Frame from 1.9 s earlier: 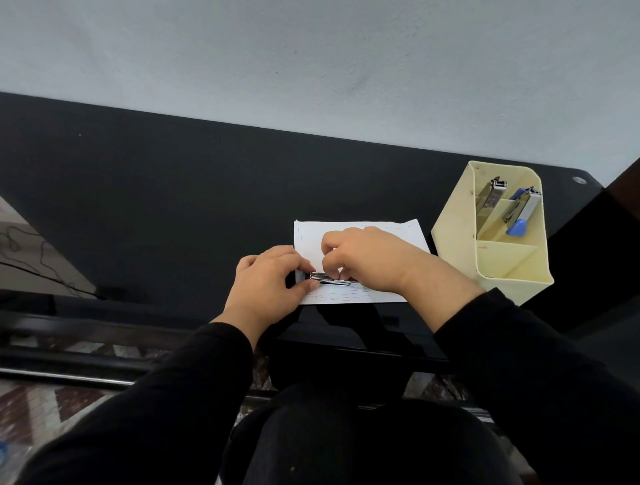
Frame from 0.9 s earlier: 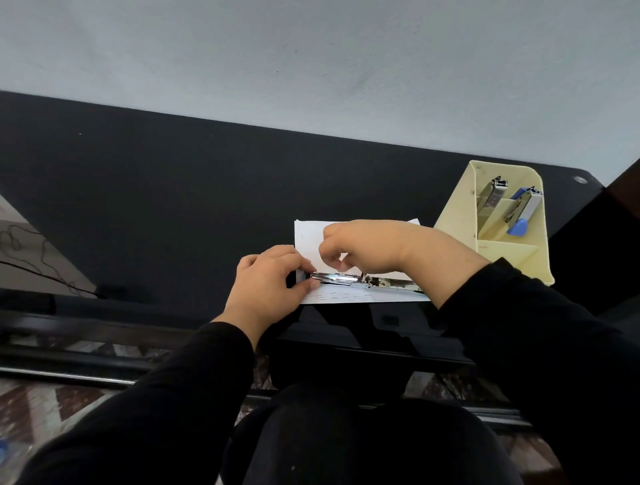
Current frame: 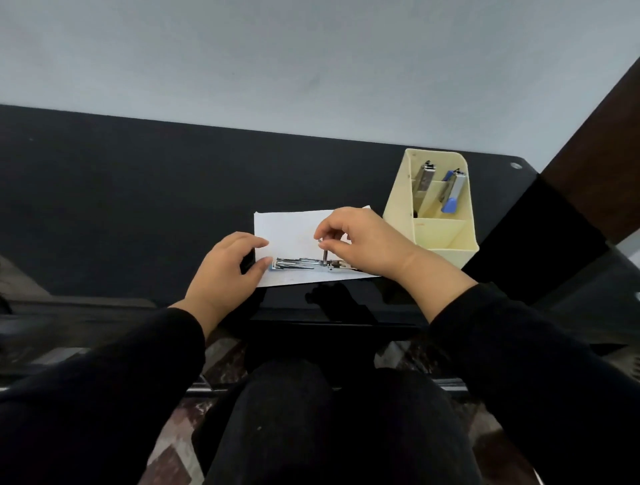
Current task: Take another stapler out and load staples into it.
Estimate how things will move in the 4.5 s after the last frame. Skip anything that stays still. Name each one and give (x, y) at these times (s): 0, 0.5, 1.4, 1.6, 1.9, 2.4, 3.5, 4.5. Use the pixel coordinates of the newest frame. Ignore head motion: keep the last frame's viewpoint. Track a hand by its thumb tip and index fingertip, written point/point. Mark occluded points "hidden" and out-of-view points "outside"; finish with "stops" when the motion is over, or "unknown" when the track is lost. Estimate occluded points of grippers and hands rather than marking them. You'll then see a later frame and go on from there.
left hand: (267, 257)/(266, 241) (381, 269)/(387, 271) outside outside outside outside (510, 366)/(522, 360) (308, 280)/(285, 236)
right hand: (321, 240)/(314, 239) (431, 262)/(423, 259) outside outside outside outside (557, 374)/(548, 373) (338, 280)/(331, 267)

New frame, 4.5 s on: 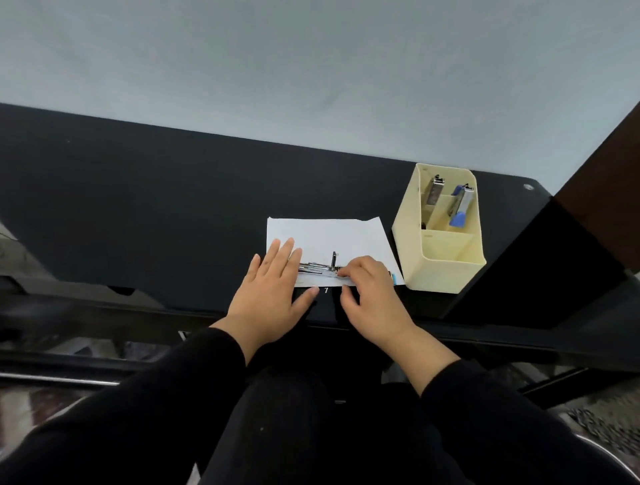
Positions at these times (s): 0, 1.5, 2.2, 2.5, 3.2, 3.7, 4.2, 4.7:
green and blue staple box: hidden (384, 261) (338, 290) (339, 292) (343, 294) (344, 294) (322, 291) (344, 294)
left hand: (316, 284)/(297, 241) (323, 293)/(305, 244) (325, 301)/(318, 284) stops
right hand: (346, 286)/(339, 273) (366, 257)/(374, 251) (332, 302)/(330, 293) (340, 301)/(340, 286) (350, 302)/(351, 280) (338, 287)/(330, 284) (324, 280)/(323, 285) (346, 282)/(345, 277)

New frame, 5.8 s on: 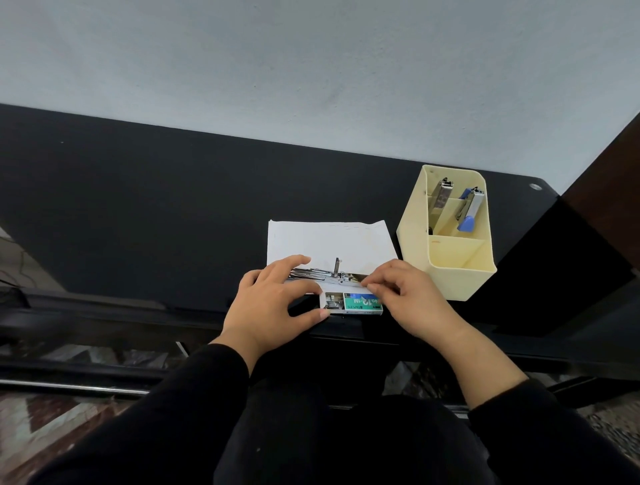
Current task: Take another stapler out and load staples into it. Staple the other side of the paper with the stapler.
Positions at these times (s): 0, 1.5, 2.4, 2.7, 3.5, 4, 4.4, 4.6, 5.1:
green and blue staple box: (352, 303) (352, 303) (352, 301) (354, 302) (340, 305) (394, 262) (458, 254) (454, 261) (456, 267)
left hand: (325, 310)/(320, 293) (326, 309)/(321, 292) (325, 309)/(320, 290) (326, 311)/(325, 288) (325, 312)/(321, 294) (329, 314)/(303, 247) (307, 286)/(296, 252) (300, 284)/(296, 252) (295, 286)/(298, 254)
right hand: (367, 282)/(356, 281) (368, 296)/(360, 297) (357, 256)/(354, 247) (356, 313)/(349, 284) (336, 311)/(330, 286) (387, 275)/(382, 247) (458, 251)/(447, 236) (454, 256)/(437, 248) (459, 256)/(438, 254)

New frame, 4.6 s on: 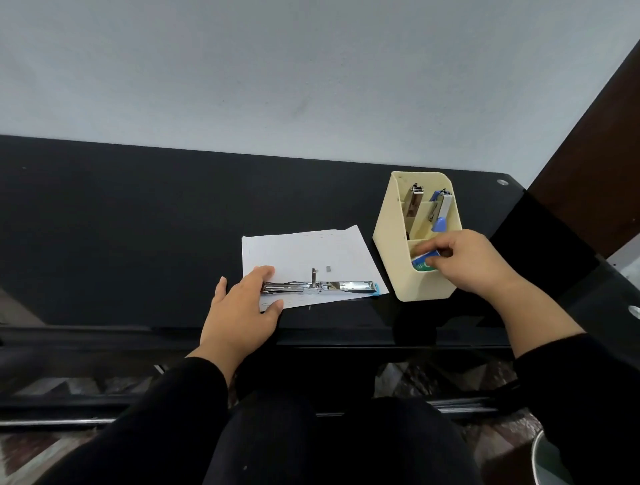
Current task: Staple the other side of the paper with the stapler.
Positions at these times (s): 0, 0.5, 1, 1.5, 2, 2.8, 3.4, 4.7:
light blue metal stapler: (318, 287) (318, 287) (318, 287) (315, 291) (315, 291) (294, 293) (294, 292) (304, 275)
small strip of staples: (328, 269) (328, 269) (328, 269) (330, 272) (320, 251) hidden hidden hidden
left hand: (278, 295)/(272, 264) (273, 298)/(275, 266) (278, 290)/(274, 267) (278, 293)/(274, 290) (278, 293)/(274, 287) (278, 292)/(273, 285) (278, 292)/(275, 286) (277, 287)/(272, 281)
right hand: (425, 256)/(409, 250) (430, 256)/(410, 255) (342, 275)/(336, 269) (332, 267)/(328, 258) (319, 245)/(319, 249) (296, 284)/(298, 285) (296, 284)/(293, 287) (299, 263)/(297, 263)

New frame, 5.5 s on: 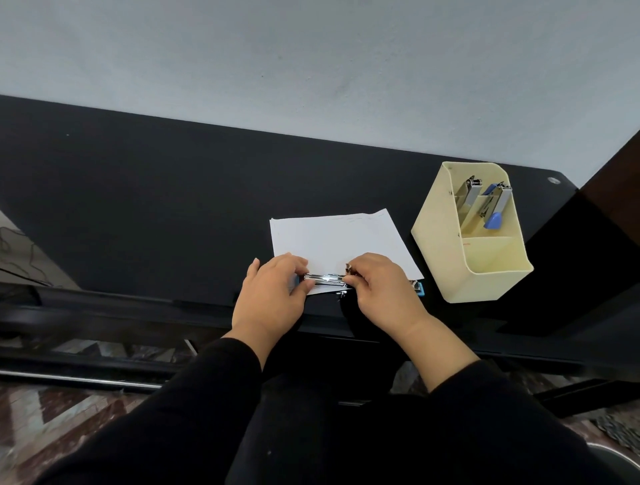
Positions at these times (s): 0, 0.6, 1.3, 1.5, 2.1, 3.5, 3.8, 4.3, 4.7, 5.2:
right hand: (346, 273)/(347, 278) (346, 270)/(345, 277) (339, 272)/(339, 275) (339, 271)/(340, 278) (339, 272)/(336, 272) (324, 278)/(322, 278) (325, 279)/(322, 280) (332, 277)/(324, 276) (331, 279)/(326, 277) (335, 273)/(326, 276)

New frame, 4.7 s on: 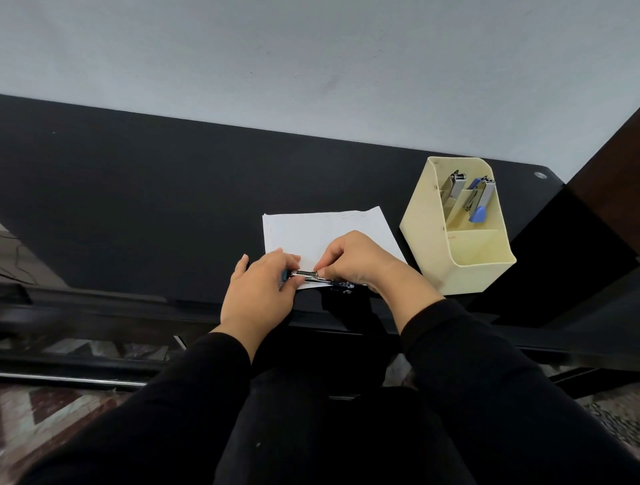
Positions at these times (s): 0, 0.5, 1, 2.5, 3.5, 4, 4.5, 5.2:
light blue metal stapler: (335, 281) (336, 281) (342, 279) (346, 274) (332, 276) (334, 279) stops
right hand: (319, 274)/(314, 272) (323, 268)/(315, 272) (357, 281)/(344, 270) (376, 250)/(391, 233) (329, 270)/(324, 261) (331, 273)/(329, 271) (322, 274)/(320, 271) (323, 278)/(321, 276)

